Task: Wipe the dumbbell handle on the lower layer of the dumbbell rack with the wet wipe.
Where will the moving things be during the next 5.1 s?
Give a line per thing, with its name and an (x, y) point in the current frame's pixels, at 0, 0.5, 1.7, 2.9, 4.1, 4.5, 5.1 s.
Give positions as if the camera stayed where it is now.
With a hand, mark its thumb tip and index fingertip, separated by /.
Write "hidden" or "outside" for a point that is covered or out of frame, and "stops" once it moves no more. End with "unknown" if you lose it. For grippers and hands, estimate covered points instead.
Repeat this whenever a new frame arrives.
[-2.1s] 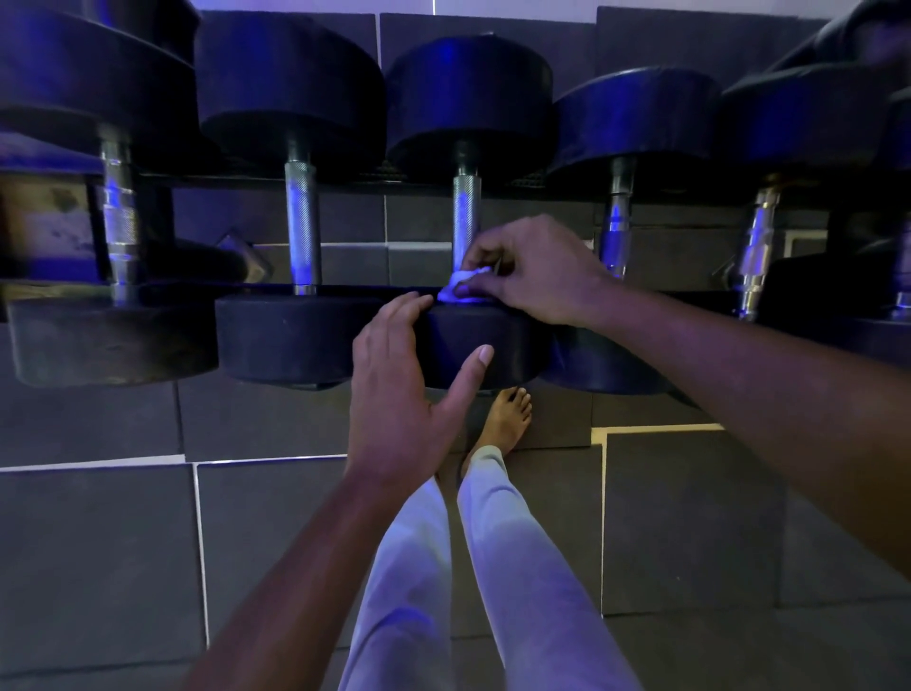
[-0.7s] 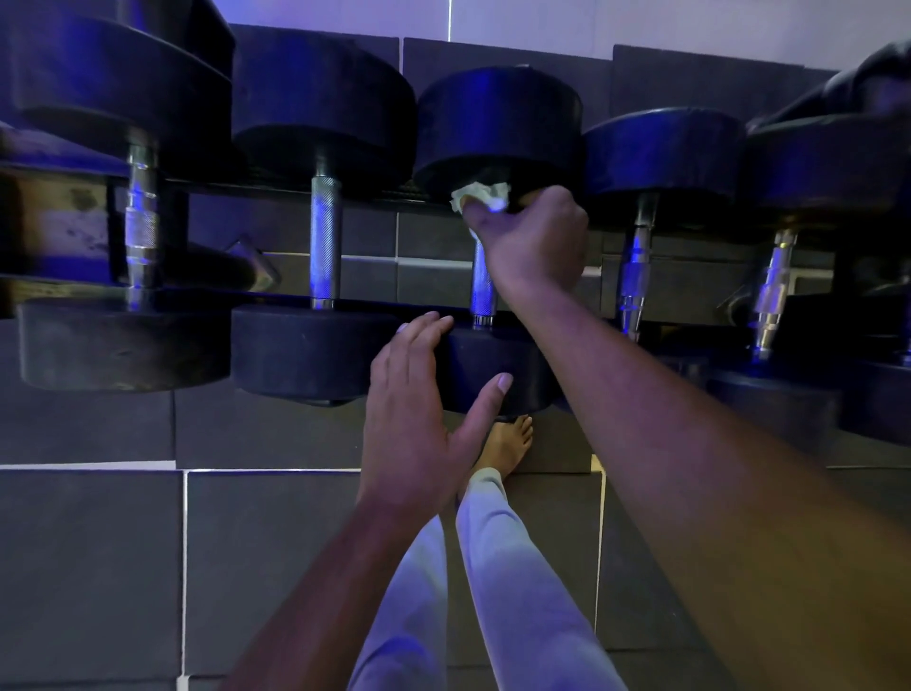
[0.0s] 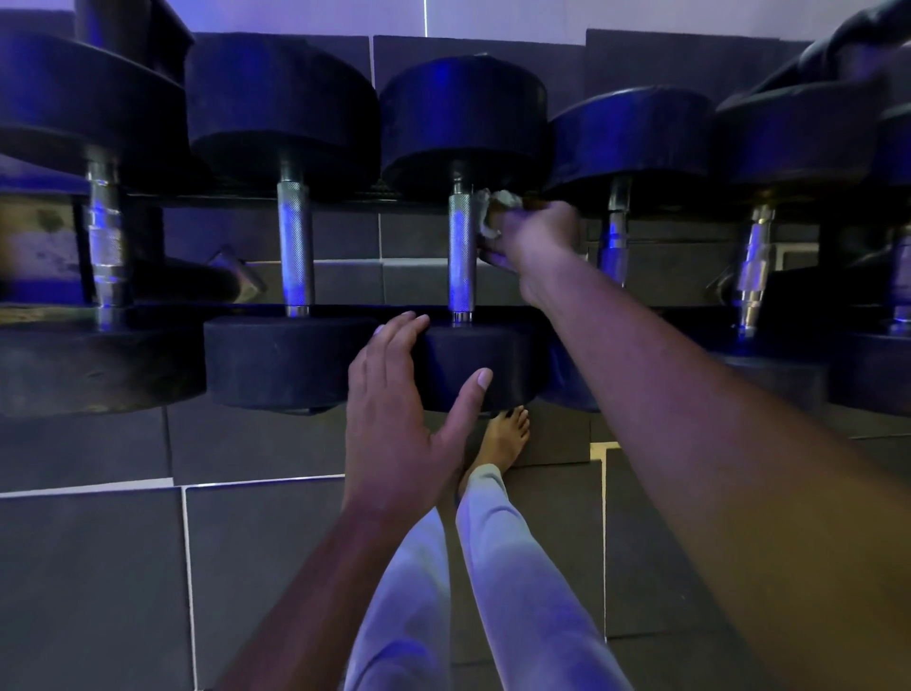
crumpled white wet wipe: (494, 209) (482, 206) (458, 219) hidden (676, 267) (608, 320) (600, 323)
left hand: (475, 373)/(418, 322) (475, 371)/(416, 322) (475, 381)/(393, 325) (471, 390)/(394, 321) (673, 364)/(591, 322) (673, 380)/(575, 332) (671, 381)/(573, 334)
right hand: (501, 224)/(502, 211) (479, 203)/(474, 202) (460, 236)/(484, 235) unknown

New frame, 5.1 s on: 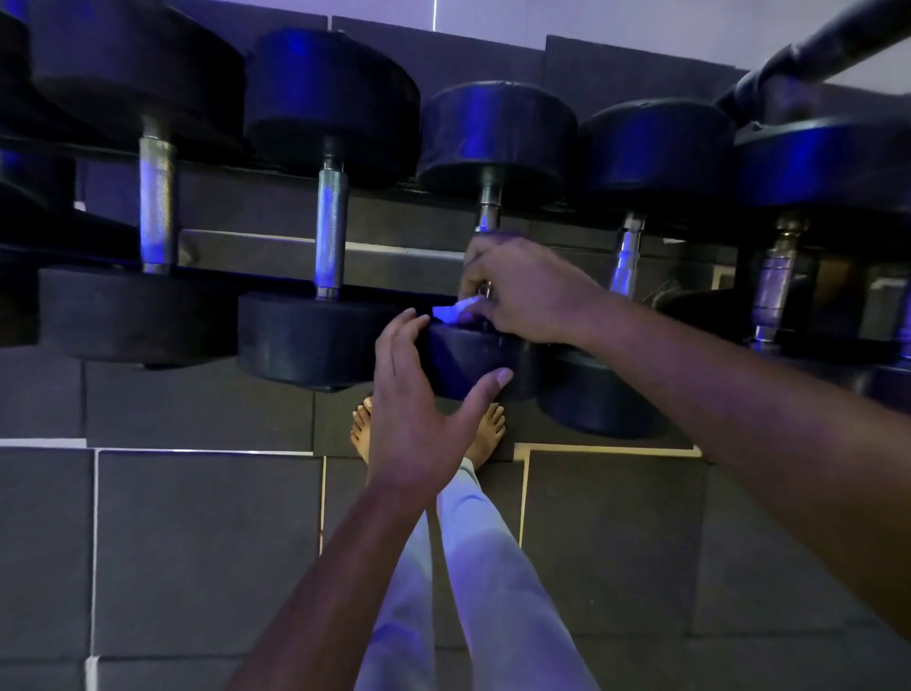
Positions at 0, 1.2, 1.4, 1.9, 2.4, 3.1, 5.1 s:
crumpled white wet wipe: (455, 311) (470, 297) (481, 214) (480, 206) (475, 200) (503, 213) (459, 309)
right hand: (463, 315)/(473, 308) (472, 291)/(499, 289) (487, 200)/(511, 214) (478, 216)/(505, 231) (472, 200)/(498, 224) (511, 229)/(496, 216) (471, 281)/(439, 283)

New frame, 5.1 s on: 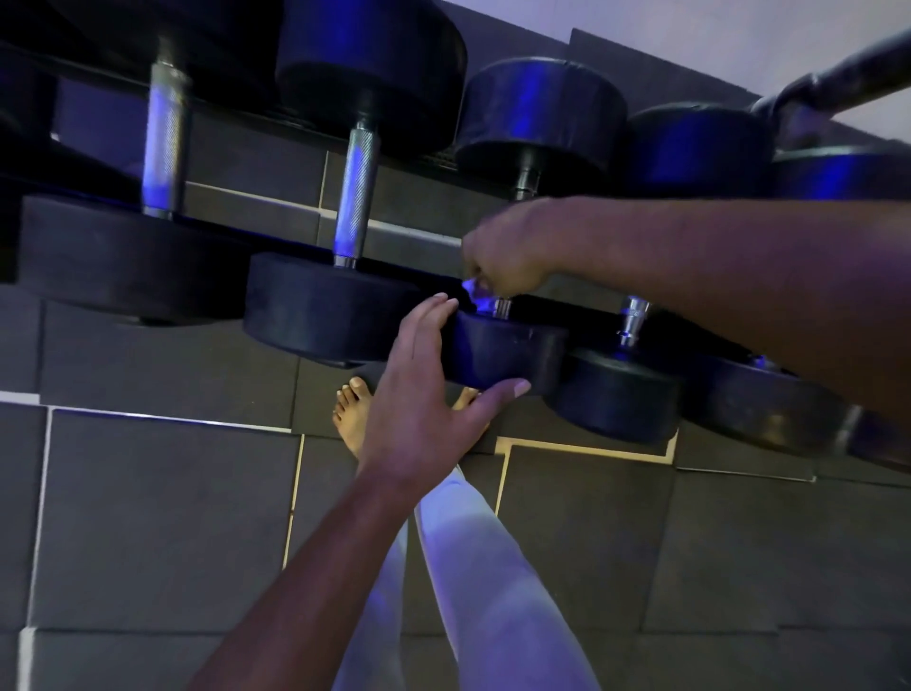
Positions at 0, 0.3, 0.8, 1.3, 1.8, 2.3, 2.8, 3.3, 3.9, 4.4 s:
crumpled white wet wipe: (478, 295) (476, 293) (583, 293) (705, 322) (606, 330) (632, 329) (636, 332) (631, 329) (659, 239) (664, 239)
left hand: (520, 378)/(447, 301) (519, 381)/(448, 301) (520, 355)/(466, 297) (678, 400)/(645, 347) (674, 395)/(611, 345) (659, 397)/(606, 347) (662, 397)/(610, 353) (664, 399)/(611, 354) stops
right hand: (495, 268)/(459, 266) (475, 292)/(465, 284) (590, 278)/(585, 288) (711, 329)/(720, 305) (618, 327)/(615, 317) (641, 338)/(654, 331) (633, 332)/(636, 333) (628, 336)/(646, 322) (661, 232)/(677, 260) (662, 237)/(677, 268)

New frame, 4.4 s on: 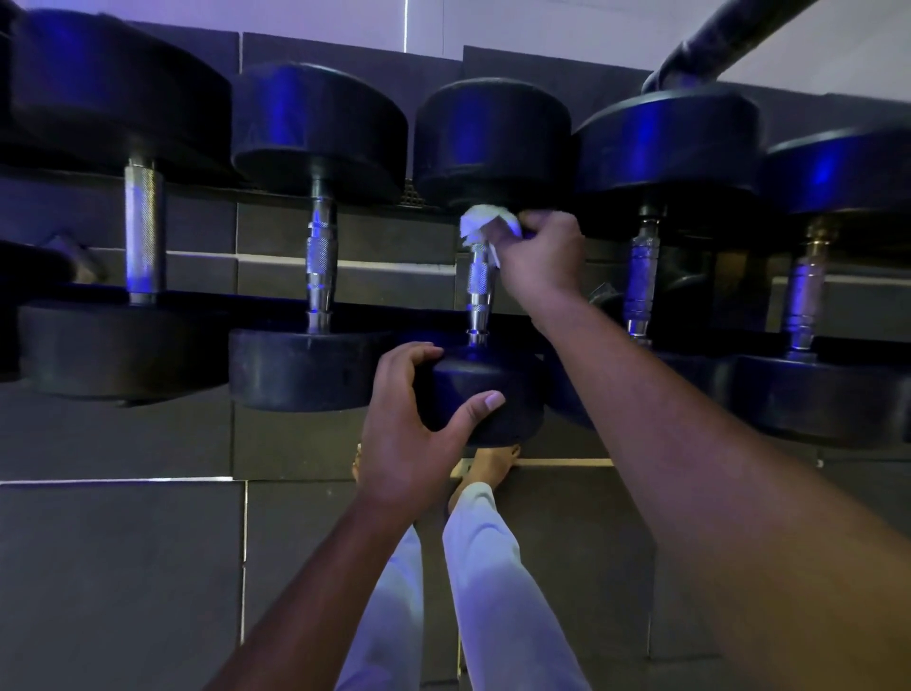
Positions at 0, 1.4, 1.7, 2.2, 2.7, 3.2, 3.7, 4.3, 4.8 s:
crumpled white wet wipe: (485, 225) (498, 322) (467, 285) (452, 236) (460, 283) (450, 337) (596, 316) (708, 314) (629, 329)
left hand: (494, 395)/(441, 354) (493, 397)/(440, 352) (493, 396)/(439, 352) (493, 398)/(439, 353) (492, 400)/(438, 352) (494, 400)/(440, 353) (518, 396)/(471, 350) (707, 389)/(620, 342) (709, 391)/(630, 339)
right hand: (486, 224)/(505, 253) (499, 325)/(508, 322) (476, 276)/(489, 277) (502, 229)/(483, 236) (490, 272)/(473, 285) (463, 329)/(448, 335) (596, 305)/(592, 303) (715, 335)/(706, 323) (653, 324)/(638, 316)

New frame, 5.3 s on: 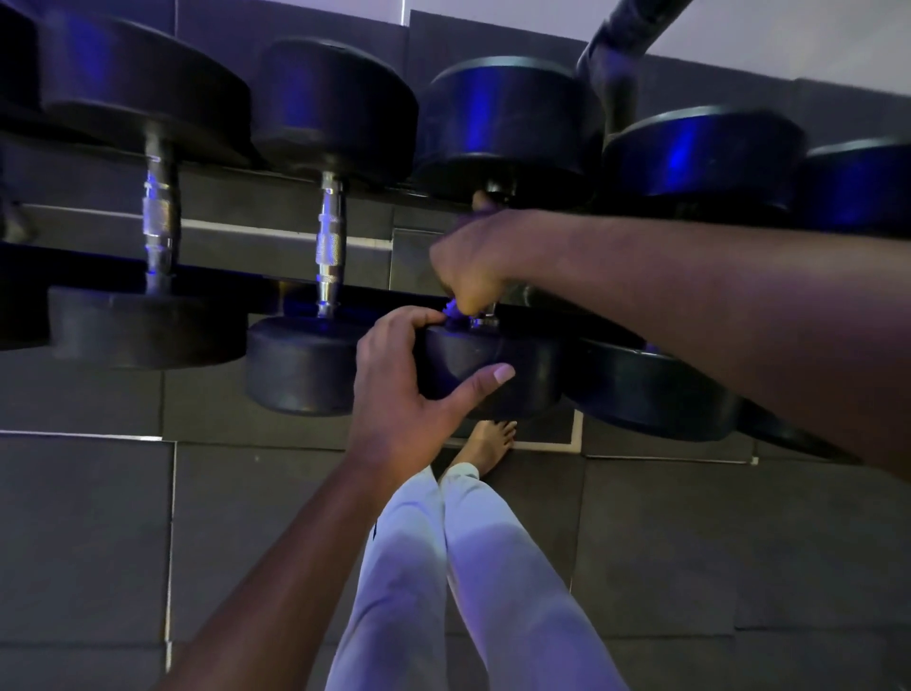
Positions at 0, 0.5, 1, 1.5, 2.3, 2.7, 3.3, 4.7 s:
crumpled white wet wipe: (454, 309) (501, 314) (510, 317) (506, 309) (479, 281) (481, 206) (517, 216) (502, 303)
right hand: (467, 299)/(471, 289) (499, 313)/(509, 305) (510, 321)/(498, 327) (506, 321)/(506, 321) (476, 275)/(468, 271) (491, 208)/(491, 194) (520, 230)/(524, 217) (496, 309)/(500, 314)

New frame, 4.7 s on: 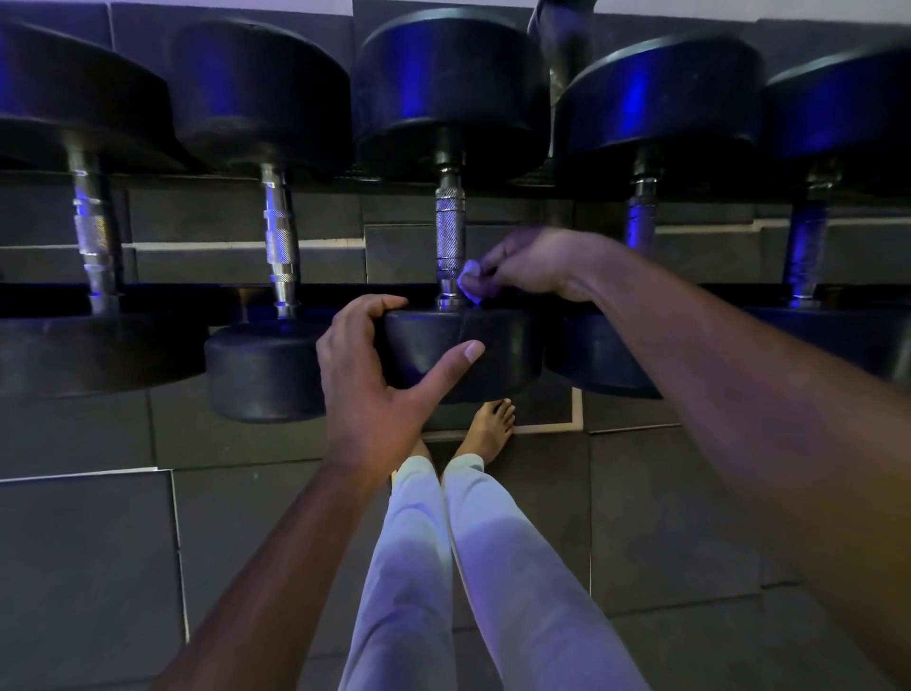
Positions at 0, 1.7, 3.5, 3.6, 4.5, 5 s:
crumpled white wet wipe: (470, 281) (423, 296) hidden (622, 289) (645, 284) (648, 282)
left hand: (469, 345)/(400, 304) (463, 356)/(370, 300) (713, 343)/(616, 301) (710, 343)/(617, 302) stops
right hand: (464, 288)/(470, 293) (427, 275)/(441, 264) unknown

